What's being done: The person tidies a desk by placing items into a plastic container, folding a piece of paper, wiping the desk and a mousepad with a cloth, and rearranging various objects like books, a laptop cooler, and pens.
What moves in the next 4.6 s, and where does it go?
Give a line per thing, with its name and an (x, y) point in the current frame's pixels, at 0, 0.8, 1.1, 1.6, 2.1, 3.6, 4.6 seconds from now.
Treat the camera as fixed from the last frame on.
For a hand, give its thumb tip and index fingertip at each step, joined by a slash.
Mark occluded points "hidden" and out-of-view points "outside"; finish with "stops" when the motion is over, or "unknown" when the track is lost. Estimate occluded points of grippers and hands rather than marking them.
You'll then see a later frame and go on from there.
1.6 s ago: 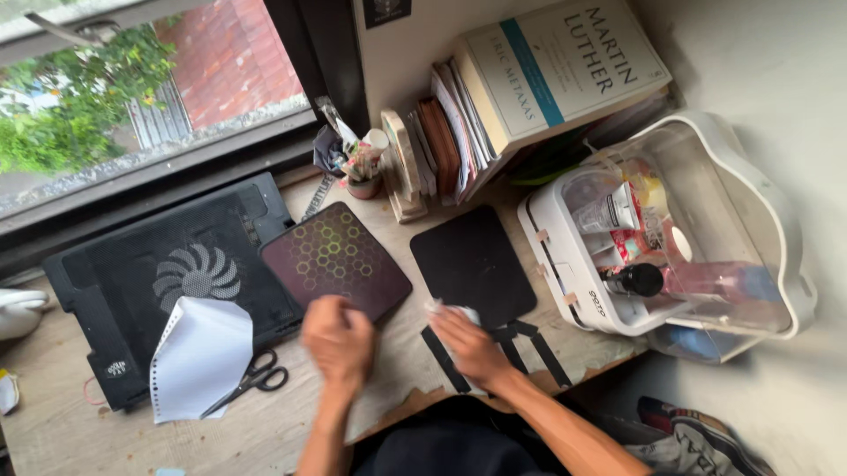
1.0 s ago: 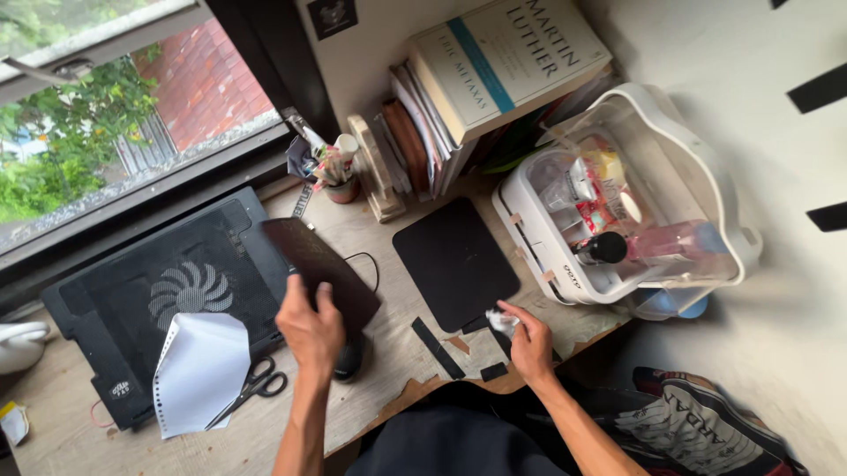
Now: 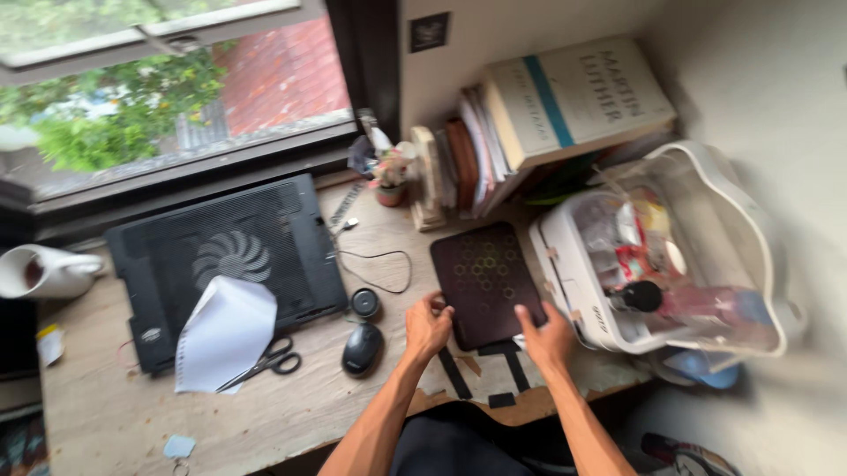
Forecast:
crumpled white tissue: (521, 341) (377, 237) (220, 240) (313, 320) hidden (364, 308) (364, 308)
white sheet of notebook paper: (225, 333) (224, 325) (197, 326) (240, 329) (345, 338) (444, 288) (425, 104)
black USB cable: (384, 264) (358, 251) (275, 240) (281, 224) stops
left hand: (448, 306)/(439, 290) (209, 342)/(155, 330) (176, 342)/(164, 337) (212, 358)/(200, 322) (280, 321)/(294, 320) (424, 278)/(428, 270) (476, 221)/(481, 219)
right hand: (523, 309)/(545, 301) (364, 238)/(368, 230) (198, 240)/(200, 222) (297, 307)/(300, 290) (376, 307)/(364, 315) (471, 280)/(452, 273) (448, 94)/(433, 94)

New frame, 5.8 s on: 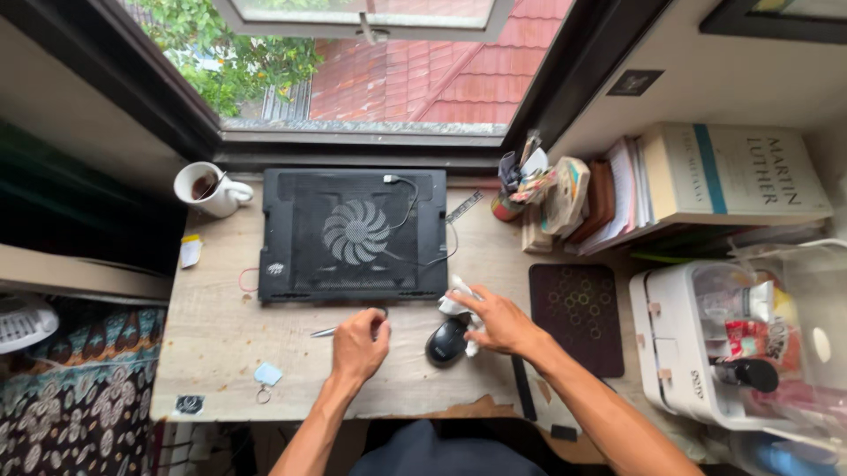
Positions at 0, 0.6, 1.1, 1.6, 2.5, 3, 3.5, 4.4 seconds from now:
crumpled white tissue: (462, 307) (529, 325) (529, 325) (529, 325) (542, 316) (472, 315) (376, 385) (525, 392)
black-handled scissors: (347, 327) (371, 323) (373, 322) (364, 328) (411, 333) (320, 327) (361, 270) (359, 260)
black wired computer mouse: (446, 342) (446, 342) (446, 342) (446, 342) (455, 338) (386, 302) (417, 277) (397, 258)
small round black container: hidden (459, 303) (546, 283) (615, 272) (620, 257) stops
left hand: (387, 321)/(384, 321) (373, 350)/(358, 315) (376, 343)/(367, 305) (388, 341)/(380, 298) (455, 346)/(452, 323) (394, 318)/(379, 281) (409, 299)/(424, 260) (369, 278)/(388, 250)
right hand: (470, 337)/(451, 295) (477, 312)/(485, 284) (532, 284)/(548, 269) (596, 271)/(616, 279) (541, 337)/(537, 327) (482, 342)/(472, 321) (400, 414)/(384, 391) (514, 424)/(525, 395)

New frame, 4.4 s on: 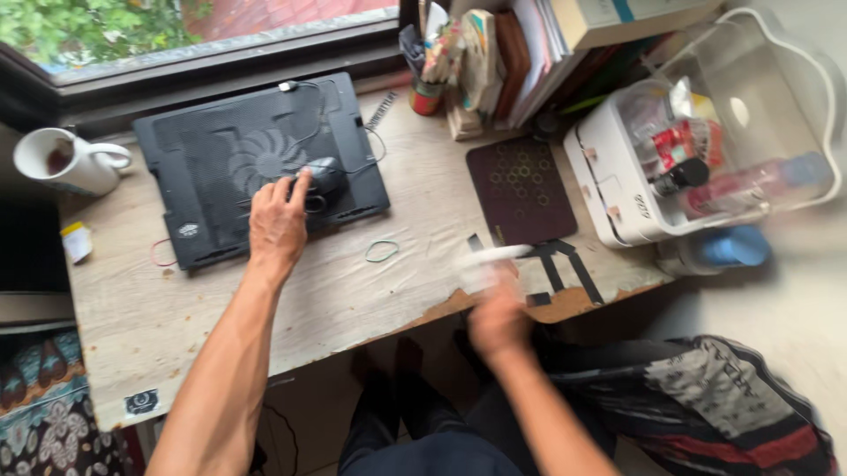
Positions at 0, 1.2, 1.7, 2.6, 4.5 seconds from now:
crumpled white tissue: (490, 263) (399, 122) (382, 159) (415, 256) (278, 342)
black-handled scissors: (285, 201) (253, 160) stops
black wired computer mouse: (322, 178) (314, 158) stops
light blue keychain: (215, 340) (215, 340) (215, 340) (203, 355) (80, 397)
green rubber band: (383, 251) (383, 251) (364, 257) (160, 356) (35, 413)
left hand: (297, 207)/(306, 168) (286, 188)/(262, 149) (359, 271)/(366, 247) (219, 373)/(190, 342) (85, 391)/(86, 392)
right hand: (490, 302)/(492, 272) (419, 141)/(402, 121) (408, 191)/(390, 169) (417, 270)/(436, 240) (318, 371)/(309, 342)

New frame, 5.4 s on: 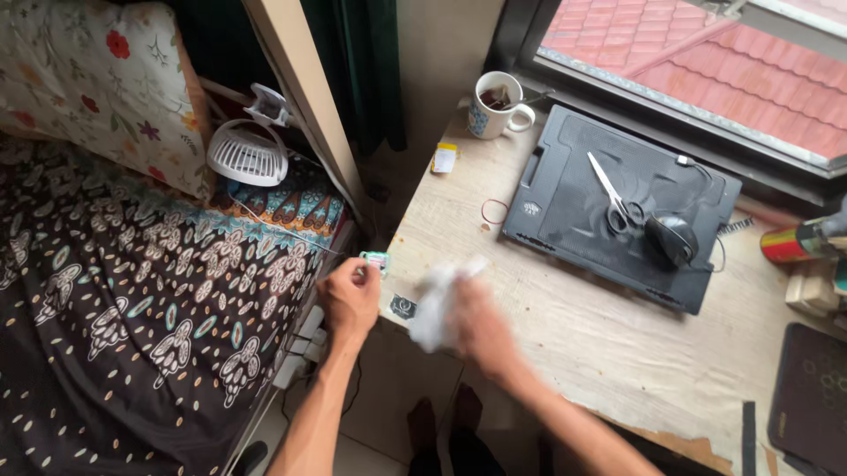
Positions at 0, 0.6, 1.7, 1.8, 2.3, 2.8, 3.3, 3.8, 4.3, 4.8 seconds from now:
crumpled white tissue: (437, 305) (481, 176) (426, 219) (388, 312) (426, 264) (452, 275) (401, 344) (393, 232) (411, 317) (490, 378)
light blue keychain: (375, 262) (451, 180) (434, 162) (414, 182) (396, 257) (395, 280) (345, 286) (343, 304) (375, 290) (441, 277)
small yellow and white packet: (445, 157) (445, 157) (431, 181) (413, 195) (400, 270) (400, 291) (357, 298) (353, 317) (381, 302) (440, 292)
green rubber band: (372, 255) hidden (434, 156) (414, 174) (390, 207) (364, 243) (338, 280) (336, 300) (366, 284) hidden
left hand: (375, 264)/(372, 266) (447, 180)/(443, 180) (435, 179)/(420, 175) (417, 198)/(404, 194) (401, 274)/(392, 272) (399, 295)/(390, 294) (357, 303)/(353, 304) (352, 319)/(349, 318) (382, 305)/(377, 301) (441, 297)/(430, 288)
right hand: (452, 320)/(450, 295) (485, 181)/(502, 154) (450, 231)/(443, 201) (438, 310)/(417, 276) (459, 294)/(447, 270) (479, 304)/(464, 292) (437, 348)/(417, 323) (427, 247)/(412, 241) (451, 340)/(441, 324) (545, 411)/(539, 386)

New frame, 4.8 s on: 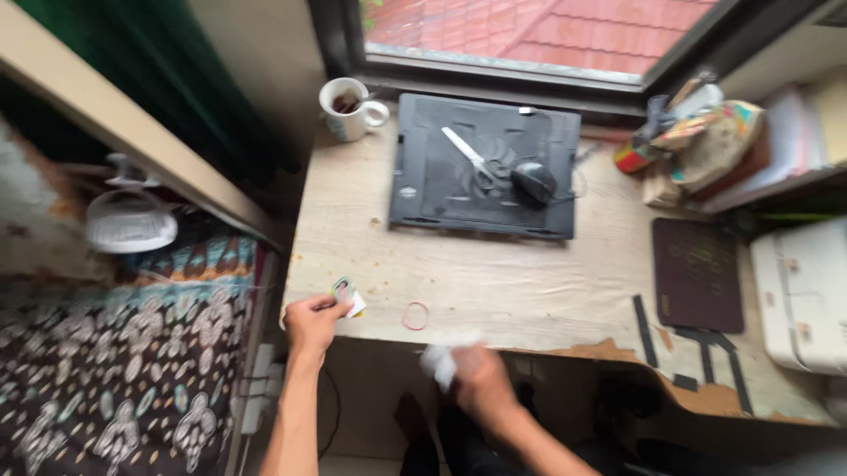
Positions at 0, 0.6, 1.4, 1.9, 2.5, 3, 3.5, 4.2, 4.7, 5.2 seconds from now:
crumpled white tissue: (445, 360) (496, 311) (495, 298) stops
black wired computer mouse: (533, 182) (533, 182) (590, 215) (689, 286) (702, 299) stops
light blue keychain: (343, 290) (397, 279) hidden hidden hidden hidden hidden hidden hidden hidden
small yellow and white packet: (352, 303) (401, 291) (495, 247) (595, 250) (666, 252) (789, 249) (811, 272) hidden hidden hidden
black USB cable: (540, 132) (540, 132) (584, 177) (623, 209) (615, 216) stops
white plastic organizer drawer: hidden (792, 290) (792, 290) (792, 290) (794, 277) (796, 275) (796, 286) (762, 278) (781, 279) (772, 285)
left hand: (350, 307)/(340, 303) (401, 292)/(394, 285) (492, 252)/(487, 249) (594, 254)/(587, 252) (664, 254)/(658, 251) (782, 246)/(776, 244) (802, 280)/(820, 275) (811, 292)/outside (561, 204)/(565, 202) (494, 203)/(471, 196)
right hand: (474, 365)/(461, 346) (499, 330)/(492, 317) (604, 228)/(614, 194) (725, 282)/(707, 257) (790, 273)/(772, 278) (745, 273)/(729, 276) (744, 280)/(727, 282) (731, 286)/(713, 286) (729, 296)/(722, 295) (620, 241)/(622, 230)

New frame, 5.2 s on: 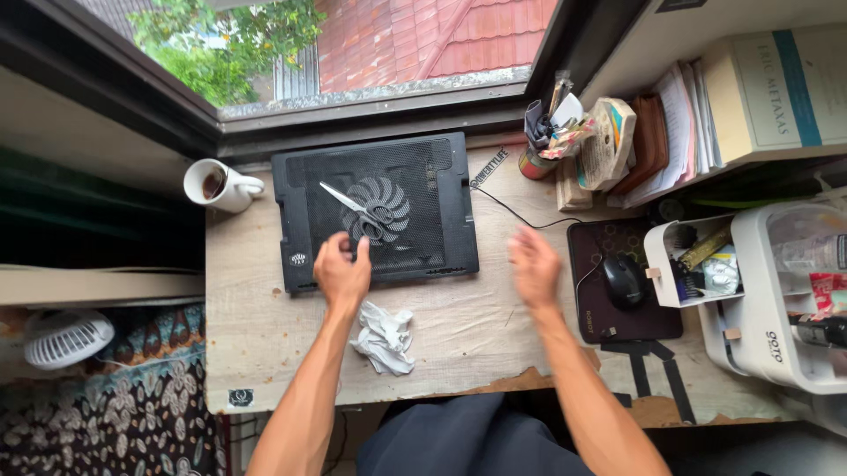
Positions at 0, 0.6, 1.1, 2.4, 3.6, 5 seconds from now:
black-handled scissors: (360, 210) (421, 199) (642, 264) (719, 243) hidden hidden
black wired computer mouse: (625, 280) (625, 280) (625, 280) (625, 280) (569, 260) (597, 261)
black USB cable: (516, 216) (516, 216) (516, 216) (516, 216) (515, 215) (392, 224)
white plastic organizer drawer: (692, 262) (692, 262) (692, 262) (714, 246) (718, 256) (718, 256)
left hand: (367, 239)/(345, 234) (427, 213)/(425, 215) (653, 247)/(634, 238) (697, 249)/(696, 244) (482, 211)/(478, 209) (313, 264)/(313, 248)
right hand: (515, 243)/(519, 228) (479, 247)/(476, 237) (663, 264)/(654, 259) (690, 289)/(696, 274) (557, 274)/(584, 248) (386, 351)/(372, 325)

